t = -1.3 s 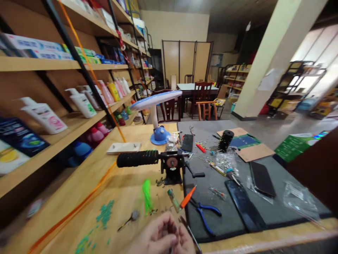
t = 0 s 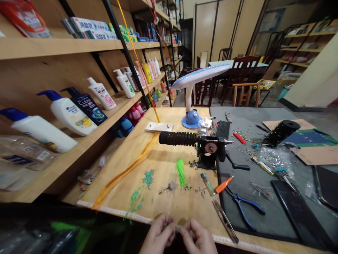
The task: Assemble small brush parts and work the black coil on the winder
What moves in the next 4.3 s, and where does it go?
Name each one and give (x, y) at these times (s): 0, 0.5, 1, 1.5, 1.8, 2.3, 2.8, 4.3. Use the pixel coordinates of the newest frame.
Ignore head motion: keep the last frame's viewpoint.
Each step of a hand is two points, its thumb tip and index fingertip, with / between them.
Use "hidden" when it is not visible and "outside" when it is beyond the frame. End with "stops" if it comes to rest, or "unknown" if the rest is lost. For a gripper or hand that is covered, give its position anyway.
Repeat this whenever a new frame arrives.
left hand: (176, 221)/(171, 229) (179, 222)/(172, 230) (178, 222)/(172, 231) (178, 224)/(176, 230) (178, 224)/(177, 231) (180, 223)/(181, 230) (178, 224)/(185, 228) (187, 218)/(184, 221)
right hand: (180, 228)/(184, 239) (179, 235)/(180, 244) unknown

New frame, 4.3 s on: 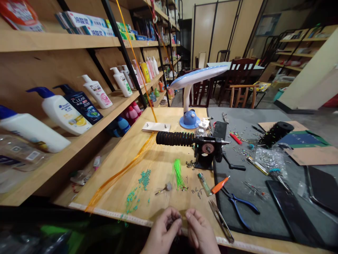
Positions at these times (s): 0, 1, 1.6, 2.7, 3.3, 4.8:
left hand: (183, 218)/(180, 222) (184, 217)/(182, 222) (174, 199)/(173, 202) (176, 220)/(173, 224) (177, 222)/(173, 226) (178, 223)/(173, 226)
right hand: (189, 211)/(186, 218) (187, 213)/(185, 219) (185, 225)/(189, 231) (186, 219)/(185, 227) (184, 223)/(183, 231) (181, 224)/(179, 229)

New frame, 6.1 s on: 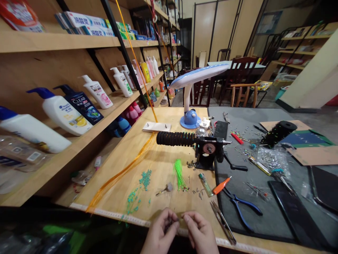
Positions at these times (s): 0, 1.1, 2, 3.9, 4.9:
left hand: (181, 222)/(177, 224) (179, 223)/(177, 227) (167, 192)/(168, 192) (238, 201)/(250, 187) (164, 192)/(169, 184)
right hand: (185, 215)/(181, 220) (184, 215)/(182, 227) (189, 223)/(193, 230) unknown

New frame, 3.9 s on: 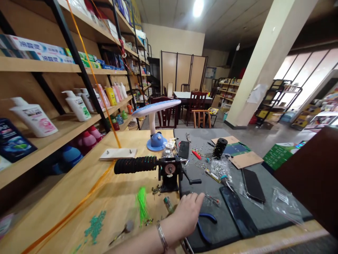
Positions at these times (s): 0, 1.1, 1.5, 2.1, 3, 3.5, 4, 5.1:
grey disc-headed pin tool: (128, 227) (129, 227) outside outside outside outside outside outside
left hand: (196, 215)/(205, 196) (121, 235)/(128, 222) outside outside outside outside outside outside

